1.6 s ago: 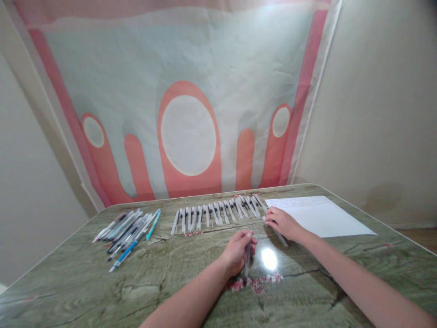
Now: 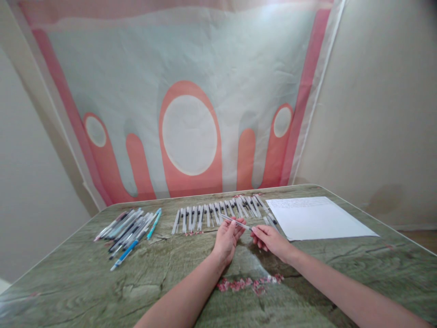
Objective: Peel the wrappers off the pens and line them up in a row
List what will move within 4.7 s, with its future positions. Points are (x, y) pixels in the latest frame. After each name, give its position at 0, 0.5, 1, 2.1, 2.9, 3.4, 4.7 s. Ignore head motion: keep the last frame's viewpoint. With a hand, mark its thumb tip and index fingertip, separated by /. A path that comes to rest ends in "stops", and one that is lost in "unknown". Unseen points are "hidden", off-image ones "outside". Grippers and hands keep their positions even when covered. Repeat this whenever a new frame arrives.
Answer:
right hand: (253, 229)/(252, 238) (255, 229)/(253, 238) (254, 226)/(253, 238) (251, 232)/(252, 236) (252, 228)/(250, 238) (252, 232)/(253, 235) (273, 225)/(269, 227)

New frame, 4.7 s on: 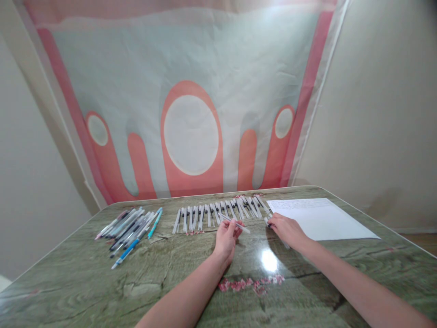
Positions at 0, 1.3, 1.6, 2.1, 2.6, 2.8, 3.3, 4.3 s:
clear pen barrel: (236, 224) (239, 226) (239, 226) (238, 224) (227, 220) (222, 220) (234, 225) (264, 241)
black ink refill: hidden hidden hidden hidden (250, 234) (261, 235) (268, 233) (272, 239)
left hand: (234, 221)/(232, 224) (240, 224)/(237, 225) (239, 224)/(236, 225) (235, 222)/(234, 224) (229, 219)/(228, 221) (222, 218)/(223, 220) (232, 220)/(233, 223) (265, 229)/(261, 221)
right hand: (273, 226)/(270, 227) (255, 238)/(256, 240) (256, 238)/(256, 239) (261, 240)/(260, 243) (270, 244)/(264, 239) (285, 245)/(276, 243) (282, 250)/(275, 245) (292, 207)/(293, 211)

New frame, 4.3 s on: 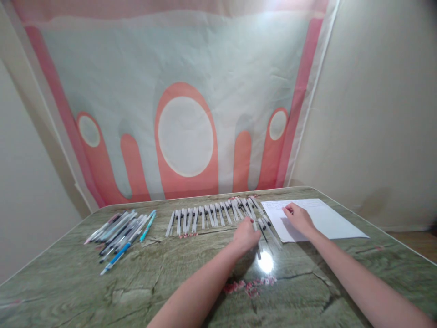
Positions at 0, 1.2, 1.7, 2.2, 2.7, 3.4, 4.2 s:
clear gel pen: hidden hidden hidden (136, 222) (210, 236) (240, 241) (239, 248)
left hand: (259, 231)/(255, 223) (155, 220)/(156, 216) (135, 230)/(135, 230) (142, 222)/(139, 221) (217, 222)/(217, 221) (247, 235)/(248, 233) (247, 233)/(251, 241)
right hand: (285, 208)/(286, 212) (280, 215)/(284, 220) unknown

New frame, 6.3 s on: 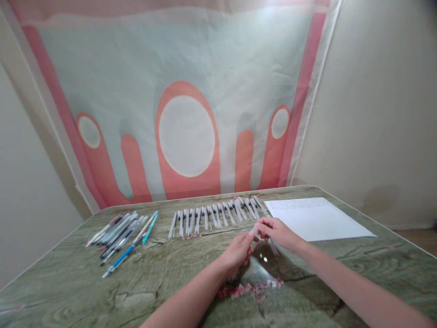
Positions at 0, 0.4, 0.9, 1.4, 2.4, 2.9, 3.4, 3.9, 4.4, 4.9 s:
clear gel pen: (244, 251) (242, 257) (241, 258) (241, 258) (242, 256) (241, 256) (240, 256) (240, 259) stops
clear pen cap: (254, 231) (256, 222) (252, 226) hidden hidden hidden hidden (257, 222) (258, 225) hidden
left hand: (253, 232)/(258, 242) (251, 239)/(251, 238) (249, 237)/(247, 234) stops
right hand: (259, 223)/(258, 230) (260, 220)/(258, 222) (254, 224)/(250, 223) (259, 228)/(252, 222) (248, 228)/(248, 231) (249, 228)/(250, 233) (249, 228)/(251, 232) (256, 220)/(257, 225) (259, 226)/(258, 229) (259, 227)/(258, 230)

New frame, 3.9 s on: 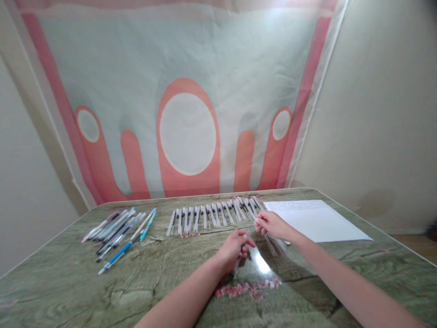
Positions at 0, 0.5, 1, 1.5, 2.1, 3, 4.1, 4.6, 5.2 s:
clear gel pen: (238, 258) (238, 259) (238, 259) (238, 258) (239, 258) (230, 231) (229, 220) stops
left hand: (248, 235)/(247, 235) (248, 235)/(247, 234) (249, 236)/(247, 234) (249, 236)/(247, 234) (248, 235)/(246, 234) (224, 216)/(223, 212) (229, 219)/(228, 219) stops
right hand: (256, 219)/(257, 224) (258, 225)/(257, 228) (258, 226)/(257, 229) (257, 227)/(254, 231) (258, 226)/(255, 231) (238, 249)/(241, 258) (242, 232)/(242, 238) (247, 223)/(243, 235) (246, 225)/(245, 235)

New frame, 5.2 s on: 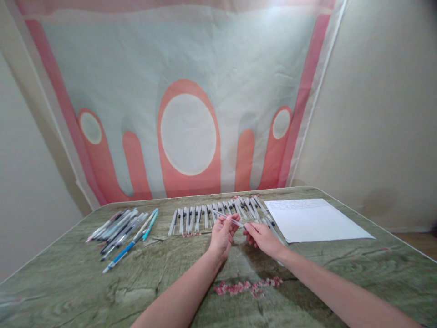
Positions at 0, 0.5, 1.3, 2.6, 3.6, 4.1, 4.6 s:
clear gel pen: (229, 219) (229, 219) (229, 219) (229, 220) (228, 219) (227, 219) (196, 206)
left hand: (230, 218)/(228, 221) (229, 218)/(227, 221) (229, 218)/(227, 221) (229, 219)/(226, 222) (227, 217)/(224, 221) (227, 217)/(225, 222) (198, 204)/(199, 206)
right hand: (247, 225)/(246, 235) (245, 227)/(245, 232) (246, 226)/(245, 233) (245, 229)/(245, 231) (248, 230)/(246, 231) (247, 227)/(245, 231) (255, 225)/(256, 227)

